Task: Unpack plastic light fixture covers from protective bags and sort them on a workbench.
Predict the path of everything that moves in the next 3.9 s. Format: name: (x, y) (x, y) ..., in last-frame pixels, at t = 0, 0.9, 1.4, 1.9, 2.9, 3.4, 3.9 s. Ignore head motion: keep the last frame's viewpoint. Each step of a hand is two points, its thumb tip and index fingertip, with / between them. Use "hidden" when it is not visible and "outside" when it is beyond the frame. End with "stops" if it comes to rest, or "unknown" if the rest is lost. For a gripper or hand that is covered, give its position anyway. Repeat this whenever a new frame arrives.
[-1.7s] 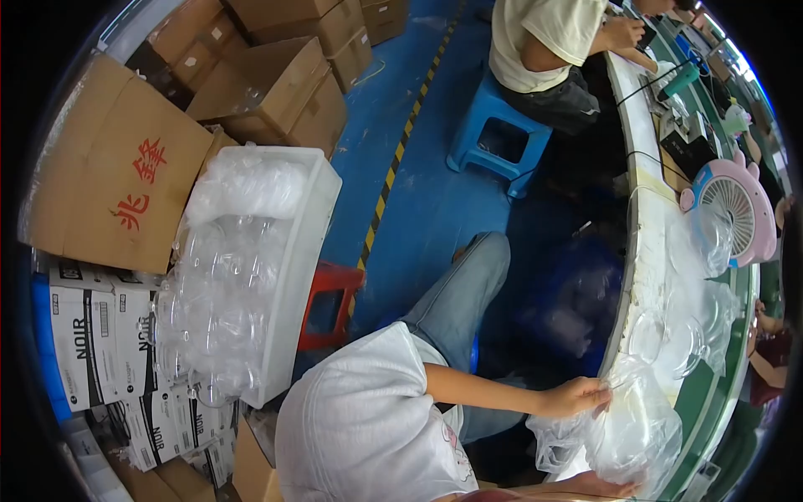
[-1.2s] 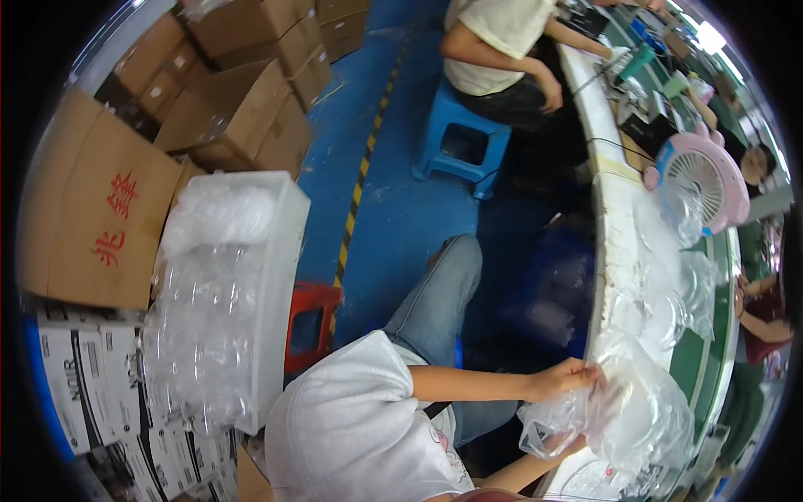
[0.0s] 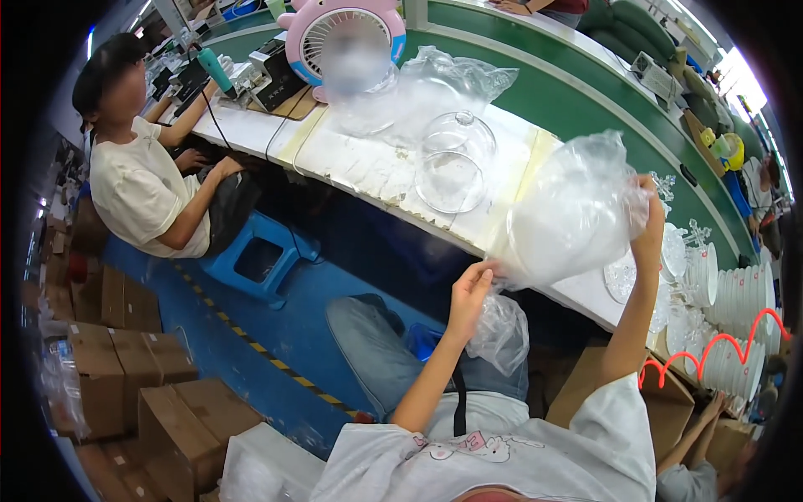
clear dome cover wrapped in a plastic bag: (567, 216) (553, 164) stops
clear dome cover with knob: (429, 103) (429, 103) (455, 67) (372, 162) (375, 212) (358, 224) (387, 234)
clear protective plastic bag: (452, 85) (452, 85) (471, 53) (389, 129) (441, 167) (426, 167) (414, 198)
left hand: (486, 270)/(496, 264) (336, 219)/(339, 211) (374, 208)/(376, 204) (321, 210)/(347, 183) (309, 270)/(339, 249) (299, 288)/(319, 274) (332, 309)/(346, 298)
right hand: (629, 196)/(631, 190) (492, 64)/(495, 39) (488, 24)/(490, 11) (457, 43)/(449, 24) (535, 57)/(521, 66) (530, 78)/(516, 74) (455, 228)/(453, 213)

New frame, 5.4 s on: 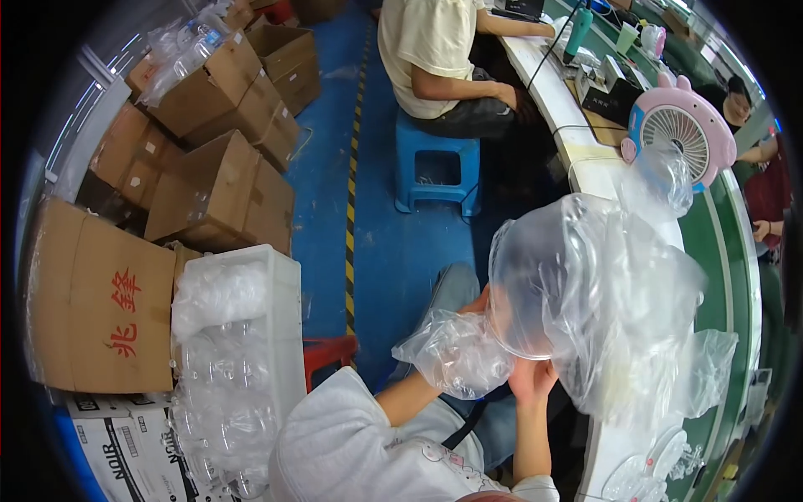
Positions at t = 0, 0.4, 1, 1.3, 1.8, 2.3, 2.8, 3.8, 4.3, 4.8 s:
clear dome cover with knob: (550, 279) (552, 287) (560, 323) (559, 331) (546, 325) (546, 332) (549, 334) (538, 309) (512, 312) (527, 308)
clear protective plastic bag: (609, 301) (604, 324) (590, 361) (575, 360) (569, 342) (563, 354) (561, 356) (579, 346) (541, 362) (539, 350)
left hand: (485, 285)/(502, 290) (483, 287)/(500, 294) (480, 293)/(500, 308) (486, 304)/(502, 321) (473, 292)/(490, 308) (485, 306)/(501, 324) (493, 314)/(508, 332) (480, 301)/(498, 316) (465, 294)/(485, 305) (489, 301)/(501, 319)
right hand: (556, 360)/(542, 328) (552, 349)/(544, 334) (560, 378)/(573, 348) (593, 384)/(617, 354) (625, 367)/(625, 341) (603, 379)/(609, 348) (601, 359)/(603, 357) (531, 360)/(529, 341) (532, 369)/(528, 354) (514, 385)/(528, 378)

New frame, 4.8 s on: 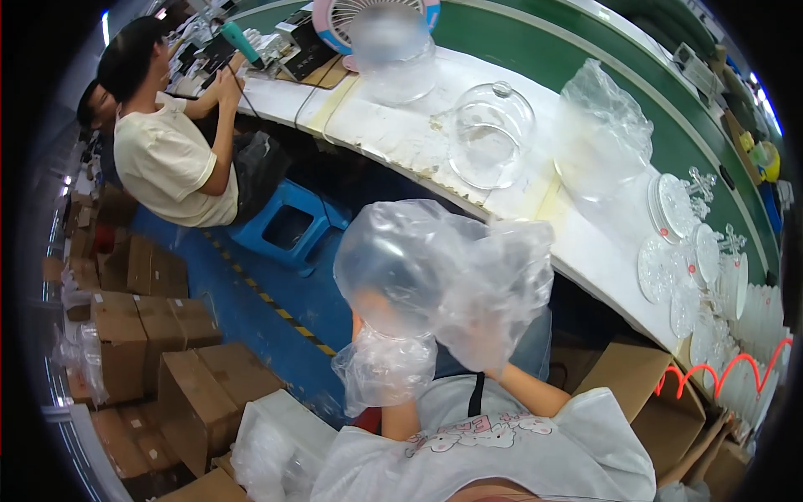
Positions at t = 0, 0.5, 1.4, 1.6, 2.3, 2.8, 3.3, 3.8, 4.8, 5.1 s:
clear dome cover with knob: (395, 270) (367, 273) (408, 266) (411, 261) (378, 308) (375, 317) (381, 317) (377, 316) (441, 286) (437, 287)
clear protective plastic bag: (452, 276) (320, 287) (585, 195) (628, 285) (532, 343) (492, 358) (484, 374) (469, 376) (468, 368) (465, 369)
left hand: (356, 304)/(377, 306) (366, 291)/(388, 291) (341, 301)/(362, 309) (341, 296)/(357, 293) (344, 305)/(346, 307) (372, 296)/(373, 304) (384, 300)/(386, 304) (402, 294)/(404, 303) (437, 339)/(428, 322) (436, 339)/(425, 323)
right hand: (464, 321)/(470, 303) (448, 299)/(442, 291) (608, 233)/(592, 208) (636, 249)/(627, 229) (526, 282)/(523, 274) (477, 308)/(476, 274) (478, 313)/(458, 321) (466, 338)/(446, 330) (505, 348)/(486, 331) (501, 352)/(482, 334)

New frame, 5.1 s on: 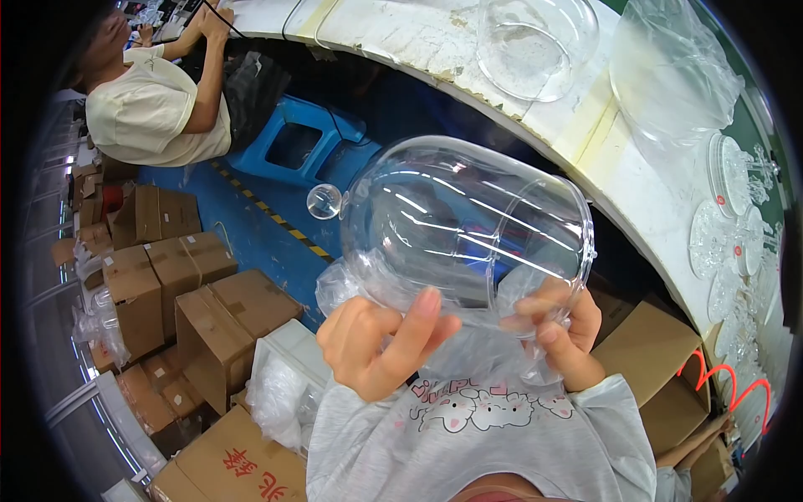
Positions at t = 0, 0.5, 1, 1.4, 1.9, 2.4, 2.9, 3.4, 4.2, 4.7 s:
clear dome cover with knob: (462, 228) (469, 227) (467, 229) (457, 229) (464, 225) (466, 224) (457, 220) (416, 197) (446, 178) (446, 202)
clear protective plastic bag: (489, 345) (493, 341) (496, 342) (492, 343) (494, 343) (493, 342) (483, 344) (489, 339) (512, 289) (581, 247)
left hand: (455, 303)/(440, 291) (463, 300)/(434, 274) (465, 301)/(431, 284) (463, 307)/(422, 315) (462, 295)/(440, 289) (464, 292)/(439, 286) (357, 264)/(349, 265) (382, 231)/(404, 227) (412, 235)/(432, 228) (388, 253)/(417, 249)
right hand: (537, 329)/(515, 300) (530, 332)/(515, 303) (530, 328)/(514, 302) (548, 319)/(523, 295) (551, 317)/(525, 294) (552, 317)/(524, 292) (551, 309)/(524, 285) (524, 248)/(498, 239) (535, 170)/(529, 136) (505, 131)/(505, 124)

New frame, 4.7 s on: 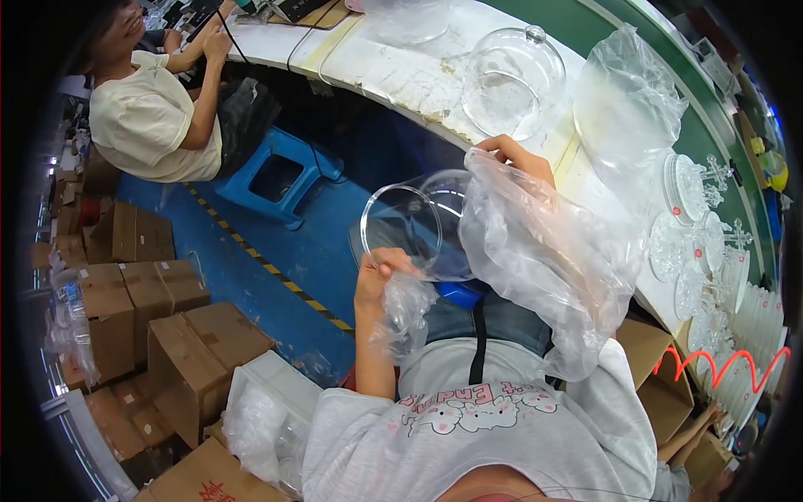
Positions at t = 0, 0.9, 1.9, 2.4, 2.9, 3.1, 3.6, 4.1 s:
clear dome cover with knob: (433, 226) (429, 226) (394, 244) (372, 149) outside outside (706, 163) (629, 165)
clear protective plastic bag: (552, 257) (516, 226) (444, 233) (374, 137) (720, 67) (767, 247) (762, 251) (672, 160)
left hand: (379, 273)/(404, 270) (375, 257)/(397, 252) (366, 277)/(385, 267) (346, 236)/(366, 234) (365, 176)/(422, 194) (408, 184)/(470, 192) (646, 262)/(625, 236) (574, 196)/(569, 193)
right hand: (485, 163)/(483, 158) (487, 182)/(486, 160) (466, 253)/(459, 203) (458, 245)/(471, 175) (660, 224)/(643, 181) (663, 256)/(675, 225) (699, 273)/(713, 248) (650, 199)/(652, 177)

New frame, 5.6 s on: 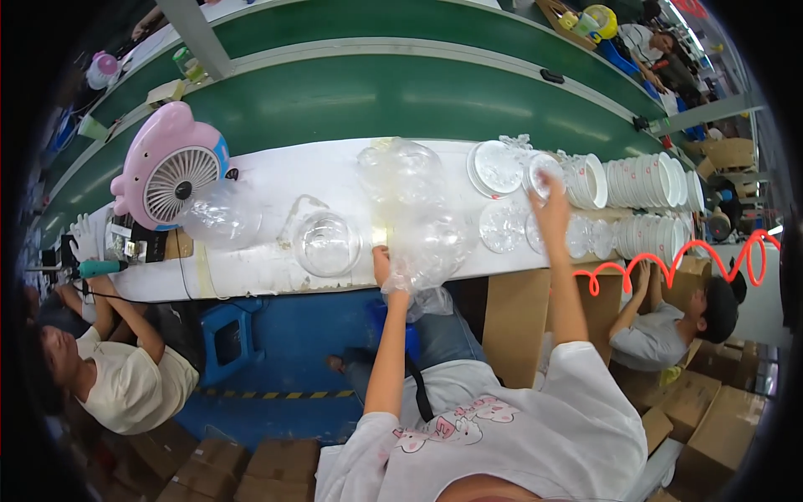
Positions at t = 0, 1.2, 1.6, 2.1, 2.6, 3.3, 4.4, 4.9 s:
white round base with snowflake ornament: (497, 167) (289, 156) (273, 267) (285, 252) stops
clear dome cover with knob: (226, 215) (226, 215) (226, 215) (226, 215) (227, 212) (246, 205) (209, 216) (210, 250)
clear protective plastic bag: (216, 210) (216, 210) (216, 210) (225, 207) (229, 182) (319, 202) stops
left hand: (404, 251)/(398, 249) (267, 306)/(275, 286) (267, 313)/(276, 297) (286, 282)/(273, 289) stops
right hand: (533, 196)/(542, 176) (296, 116)/(293, 106) (257, 256)/(252, 245) (228, 196)/(217, 184) (223, 143)/(225, 138) (238, 177)/(255, 154) (250, 161)/(213, 173) (243, 171)/(210, 202)

